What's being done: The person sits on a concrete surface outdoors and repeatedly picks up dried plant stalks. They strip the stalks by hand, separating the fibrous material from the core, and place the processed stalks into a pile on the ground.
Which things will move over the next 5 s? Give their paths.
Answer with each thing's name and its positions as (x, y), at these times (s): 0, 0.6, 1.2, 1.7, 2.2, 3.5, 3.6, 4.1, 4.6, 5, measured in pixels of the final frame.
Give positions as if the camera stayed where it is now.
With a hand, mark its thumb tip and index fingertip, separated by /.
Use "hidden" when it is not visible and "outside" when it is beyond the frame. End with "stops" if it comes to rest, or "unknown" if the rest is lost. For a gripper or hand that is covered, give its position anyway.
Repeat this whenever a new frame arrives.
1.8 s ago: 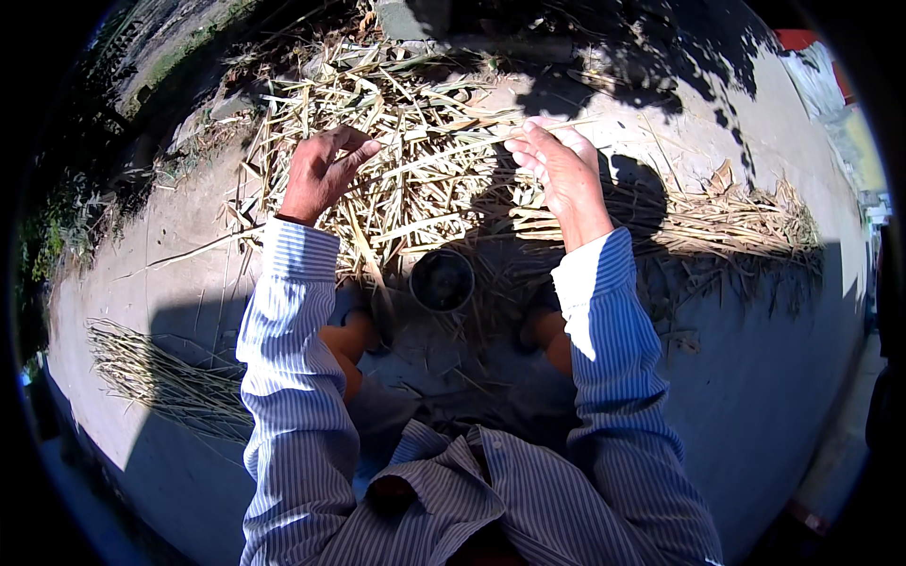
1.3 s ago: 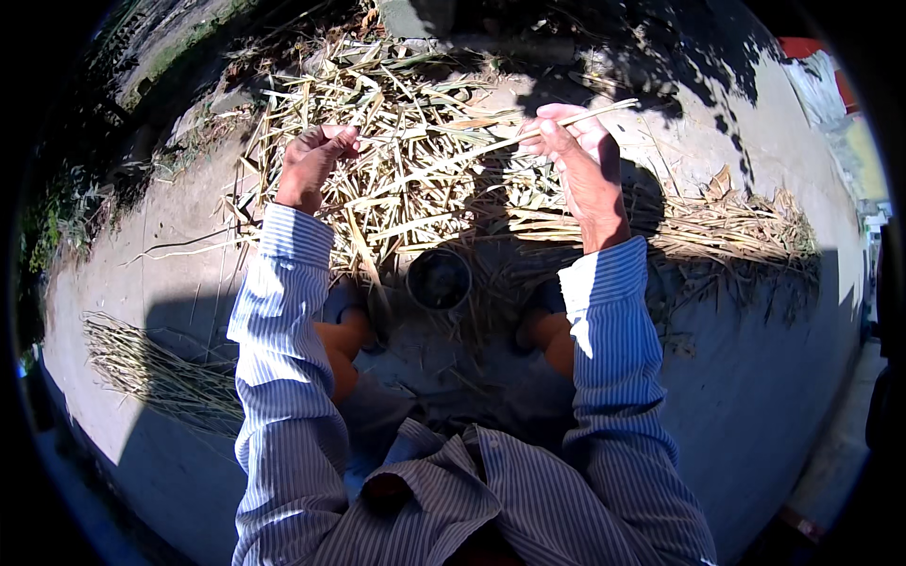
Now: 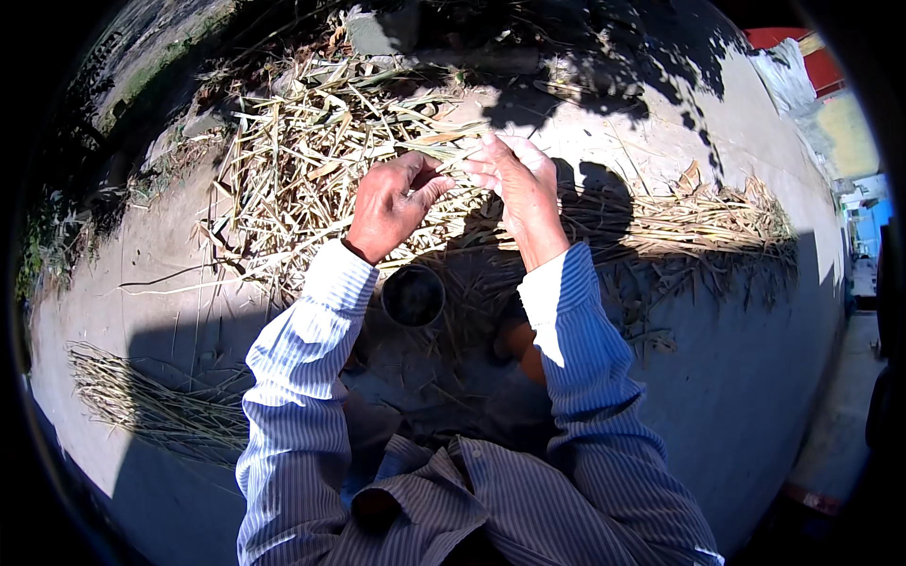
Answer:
long dried reed stalk: (432, 173) (416, 183) (306, 197) (260, 263) (335, 219) (330, 246) (326, 241) (352, 278) (229, 281) (178, 354)
left hand: (447, 183)/(429, 174) (431, 179)/(414, 173) (336, 182)/(330, 165) (357, 238)/(345, 215) (339, 220)/(336, 214) (317, 258)/(311, 255) (323, 255)/(317, 254) (327, 260)/(324, 261) (225, 290)/(226, 287) (189, 383)/(187, 378)
right hand: (494, 135)/(487, 139) (479, 148)/(477, 154) (431, 247)/(434, 245) (413, 281)/(416, 272) (400, 188)/(391, 174) (383, 222)/(379, 215) (387, 216)/(386, 213) (446, 199)/(445, 203) (479, 194)/(494, 167) (644, 192)/(651, 197)

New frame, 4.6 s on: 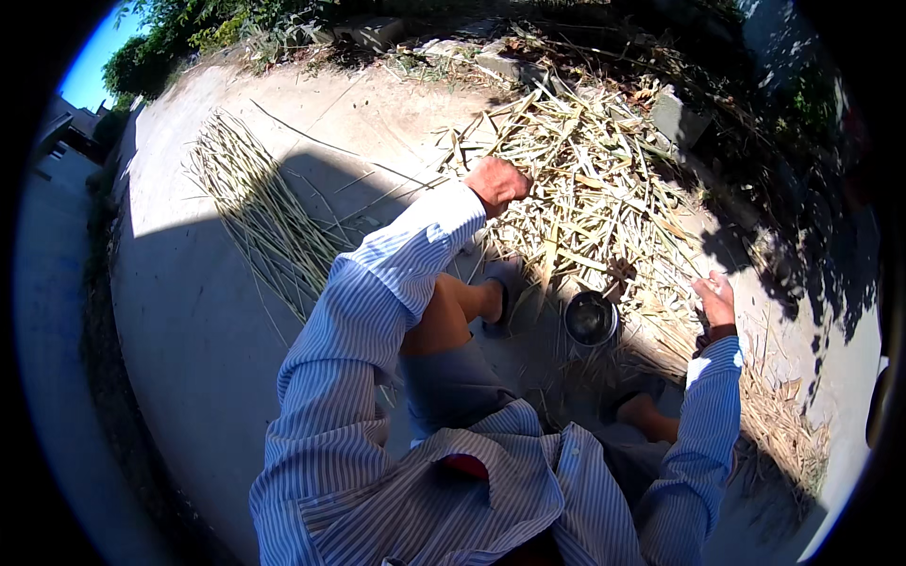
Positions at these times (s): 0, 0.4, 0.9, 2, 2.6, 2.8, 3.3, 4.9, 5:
long dried reed stalk: (517, 191) (379, 198) hidden hidden hidden hidden hidden hidden hidden
long dried reed stalk with green leaves: hidden hidden hidden hidden (691, 383) (692, 378) (705, 341) (714, 282) (715, 283)
left hand: (507, 194)/(510, 192) (365, 225)/(366, 221) (405, 245)/(403, 235) (634, 324)/(641, 311) (621, 330)/(633, 316) (624, 329)/(633, 317) (693, 312)/(707, 302) (720, 269)/(718, 256) (716, 273)/(709, 260)
right hand: (697, 281)/(710, 272) (774, 355)/(774, 362) (646, 466)/(645, 465) (683, 393)/(681, 395) (690, 381)/(690, 384) (696, 376)/(693, 377) (718, 339)/(708, 337) (727, 298)/(717, 293) (729, 299)/(722, 293)

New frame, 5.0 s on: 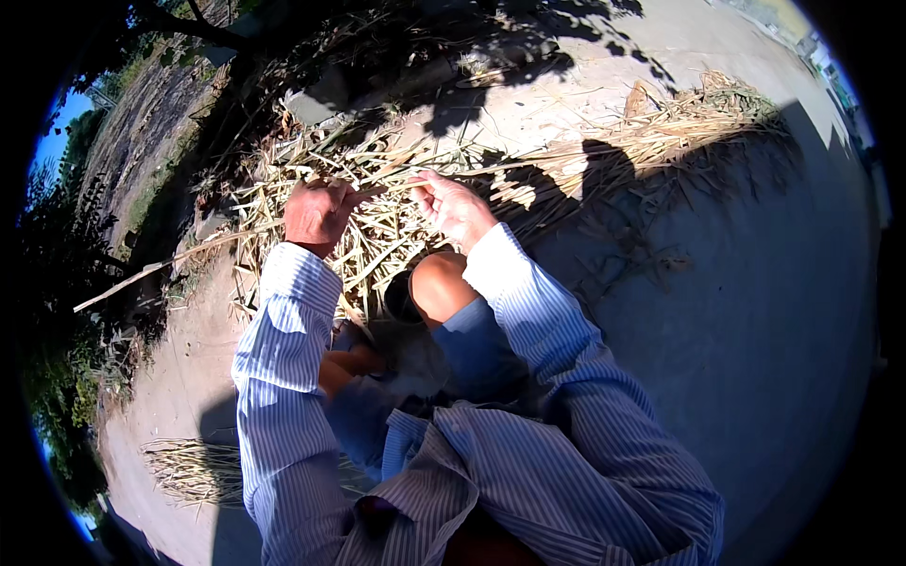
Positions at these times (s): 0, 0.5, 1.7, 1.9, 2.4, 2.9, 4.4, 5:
long dried reed stalk with green leaves: (389, 188) (406, 197) (426, 202) (432, 206) (411, 207) (467, 184) (401, 151) (377, 156)
left hand: (362, 194)/(349, 196) (360, 207)/(343, 206) (387, 212)/(372, 211) (365, 222)/(356, 224) (312, 230)/(306, 231) (169, 305)/(164, 301) (366, 181)/(355, 182) (360, 185)/(344, 188)
right hand: (428, 169)/(421, 174) (453, 175)/(450, 185) (474, 188)/(468, 189) (465, 184)/(464, 194) (435, 186)/(430, 195) (523, 154)/(515, 157) (431, 119)/(427, 126) (425, 110)/(422, 116)

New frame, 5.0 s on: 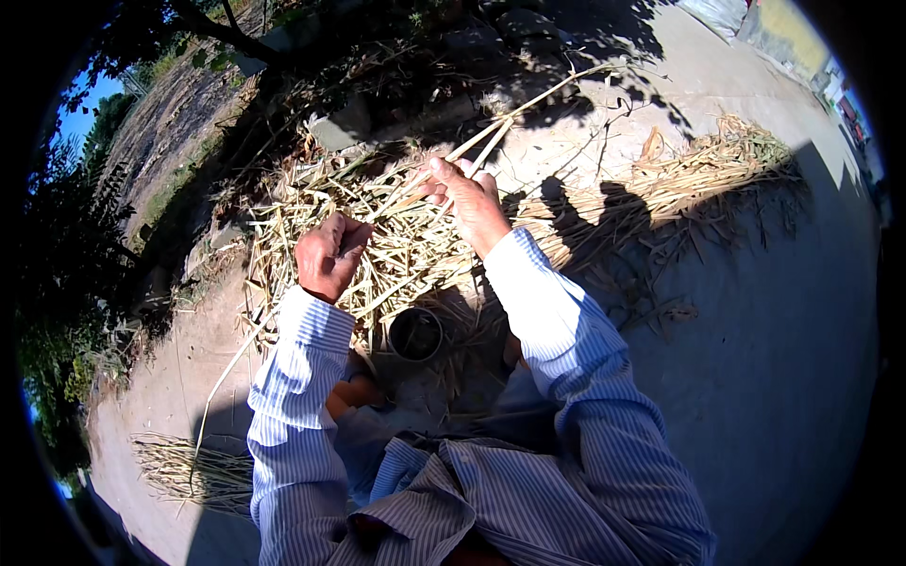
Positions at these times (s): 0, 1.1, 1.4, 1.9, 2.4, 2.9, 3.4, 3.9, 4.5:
long dried reed stalk with green leaves: (389, 205) (400, 210) (404, 211) (400, 211) (400, 206) (409, 204) (404, 205) (406, 203) (410, 199)
left hand: (371, 232)/(355, 232) (333, 253)/(324, 248) (342, 261)/(329, 260) (265, 295)/(259, 293) (349, 250)/(339, 247) (377, 232)/(368, 231) (297, 281)/(286, 278) (318, 265)/(307, 263) (298, 279)/(285, 277)
right hand: (438, 163)/(436, 166) (516, 143)/(507, 146) (472, 155)/(469, 159) (519, 136)/(515, 146) (499, 141)/(497, 149) (449, 164)/(446, 170) (545, 132)/(539, 141) (509, 143)/(498, 144) (523, 133)/(521, 145)

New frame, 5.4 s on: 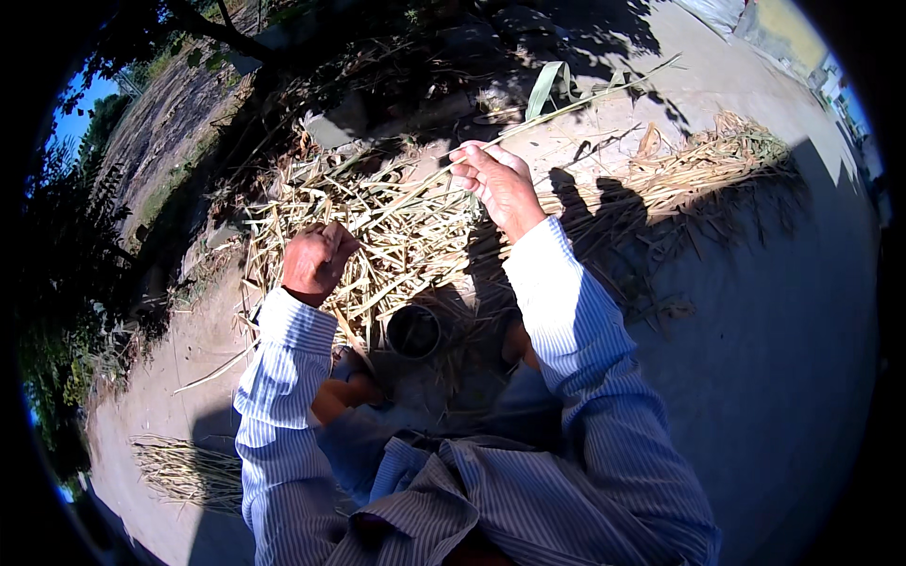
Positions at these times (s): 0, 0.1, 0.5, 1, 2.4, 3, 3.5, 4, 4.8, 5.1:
long dried reed stalk with green leaves: (403, 200) (405, 200) (405, 202) (405, 204) (387, 250) (227, 354) (199, 419) hidden hidden hidden
left hand: (354, 246)/(344, 245) (358, 246)/(349, 245) (320, 267)/(309, 264) (308, 284)/(298, 281) (257, 326)/(245, 322) (212, 367)/(205, 370) (194, 417)/(189, 417) (288, 457)/(285, 460) (404, 306)/(402, 297) (400, 314)/(399, 303)
right hand: (473, 146)/(467, 148) (474, 143)/(470, 147) (536, 124)/(535, 135) (533, 133)/(526, 135) (532, 172)/(535, 164) (483, 166)/(470, 148) (583, 156)/(585, 141) (591, 313)/(595, 296) (553, 282)/(567, 264) (569, 291)/(574, 283)

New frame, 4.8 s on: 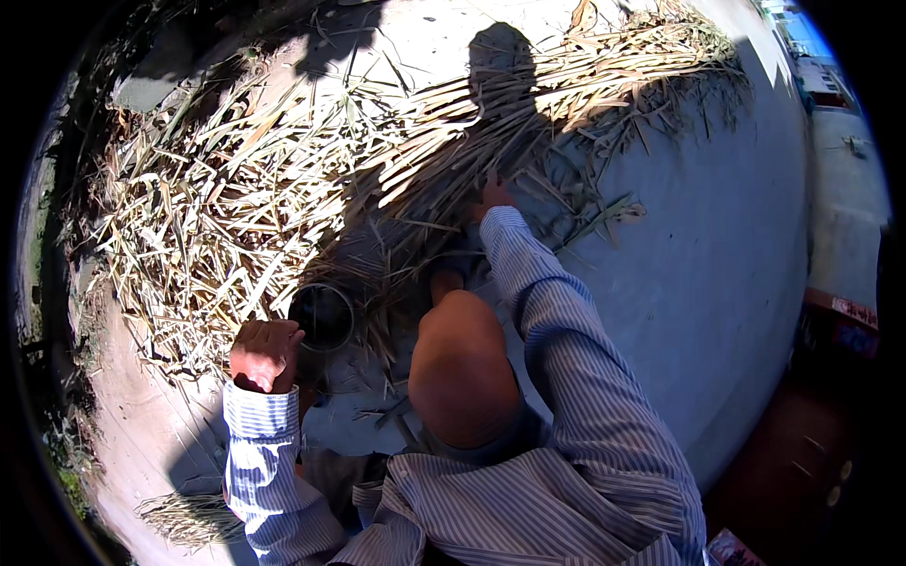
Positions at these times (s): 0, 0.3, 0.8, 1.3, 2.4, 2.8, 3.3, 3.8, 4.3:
long brownish dried reed stalk: hidden hidden (490, 196) (471, 186) (340, 208) (269, 281) (232, 345) (253, 308) (236, 306)
left hand: (297, 336)/(290, 326) (297, 344)/(289, 331) (310, 351)/(300, 333) (312, 355)/(299, 343) (274, 334)/(242, 308) (181, 398)/(170, 406) (208, 399)/(190, 414) (209, 414)/(186, 417) (141, 343)/(136, 346)
right hand: (477, 199)/(491, 172) (498, 207)/(501, 193) (479, 191)/(495, 186) (471, 182)/(479, 186) (403, 145)/(397, 154) (360, 181)/(348, 191) (281, 252)/(274, 261) (367, 164)/(362, 175) (324, 208)/(309, 203)

